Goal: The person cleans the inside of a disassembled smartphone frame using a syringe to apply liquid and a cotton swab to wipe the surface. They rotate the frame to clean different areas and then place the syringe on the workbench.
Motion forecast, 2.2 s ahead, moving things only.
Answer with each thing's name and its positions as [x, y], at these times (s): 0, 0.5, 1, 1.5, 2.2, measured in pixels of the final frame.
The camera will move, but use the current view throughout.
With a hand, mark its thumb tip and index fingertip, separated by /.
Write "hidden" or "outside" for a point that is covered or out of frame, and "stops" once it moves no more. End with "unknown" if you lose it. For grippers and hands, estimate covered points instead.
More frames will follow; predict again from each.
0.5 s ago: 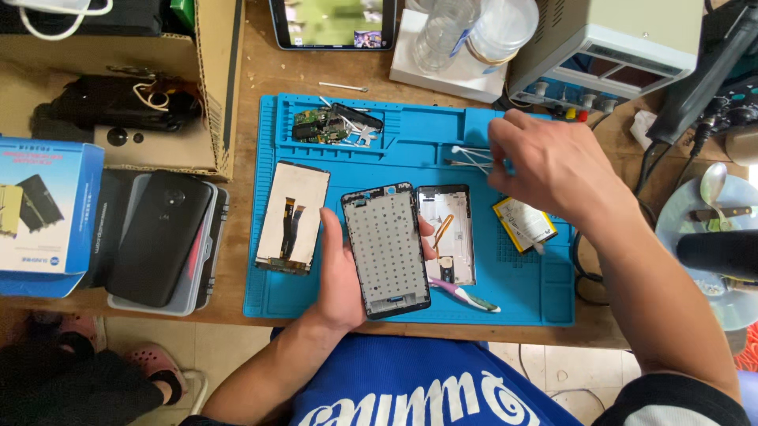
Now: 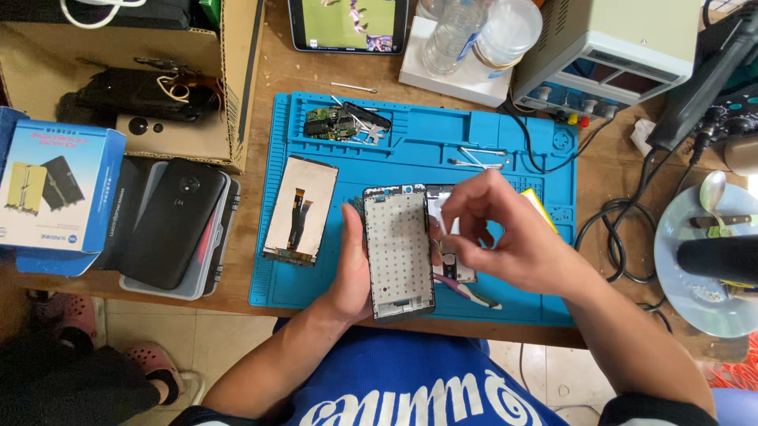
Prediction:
smartphone frame with perforated metal plate: [398, 252] [400, 263] [403, 266] [399, 263] [346, 228]
cotton swab: [449, 187] [407, 220] [404, 214] [386, 263] [482, 230]
left hand: [342, 208]/[435, 227] [344, 224]/[434, 257] [351, 216]/[428, 202] [333, 220]/[421, 195] [271, 205]/[356, 158]
right hand: [446, 238]/[452, 217] [391, 231]/[401, 219] [399, 217]/[408, 215] [392, 268]/[401, 270] [483, 236]/[487, 222]

